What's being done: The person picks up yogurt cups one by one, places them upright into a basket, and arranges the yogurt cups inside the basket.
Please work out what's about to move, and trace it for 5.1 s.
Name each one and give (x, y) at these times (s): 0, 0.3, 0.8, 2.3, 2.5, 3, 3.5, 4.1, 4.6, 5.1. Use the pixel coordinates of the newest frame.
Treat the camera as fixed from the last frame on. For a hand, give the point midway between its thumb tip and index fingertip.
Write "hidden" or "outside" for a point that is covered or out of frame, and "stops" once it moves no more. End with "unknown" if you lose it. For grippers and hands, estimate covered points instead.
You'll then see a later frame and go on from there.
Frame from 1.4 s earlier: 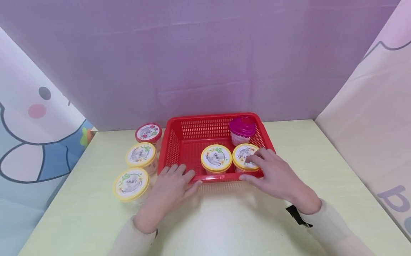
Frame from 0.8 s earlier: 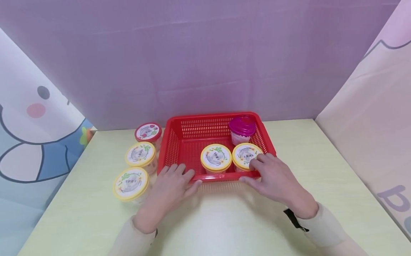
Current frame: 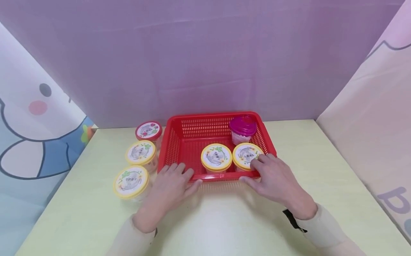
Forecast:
yogurt cup with yellow lid: (134, 185) (134, 185) (134, 185) (134, 185) (134, 184) (135, 184) (133, 182) (133, 173) (136, 163) (141, 154)
left hand: (194, 182) (194, 183) (189, 175) (149, 175) (147, 175) (147, 175) (145, 172) (148, 160) (149, 152) (154, 144)

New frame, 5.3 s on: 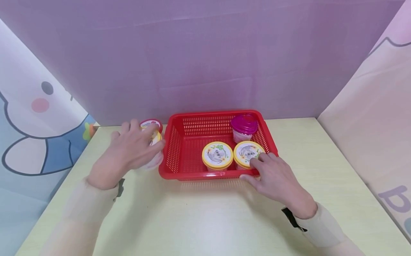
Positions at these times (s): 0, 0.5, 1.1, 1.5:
yogurt cup with yellow lid: (145, 148) (157, 142) (174, 136) (180, 131)
left hand: (157, 138) (168, 132) (186, 126) (191, 123)

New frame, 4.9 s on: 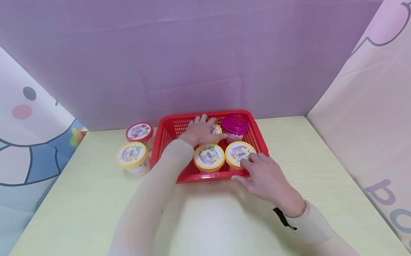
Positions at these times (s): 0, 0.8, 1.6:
left hand: (219, 128) (217, 122) (205, 122)

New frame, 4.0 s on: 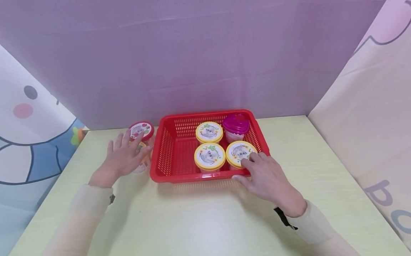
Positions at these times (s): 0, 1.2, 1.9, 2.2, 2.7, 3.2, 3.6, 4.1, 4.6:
yogurt cup with yellow lid: (135, 157) (135, 158) (134, 158) (135, 155) (136, 151) (137, 146) (138, 141) (140, 137) (143, 132)
left hand: (145, 142) (145, 151) (144, 149) (145, 145) (146, 141) (148, 137) (149, 133) (148, 128) (153, 122)

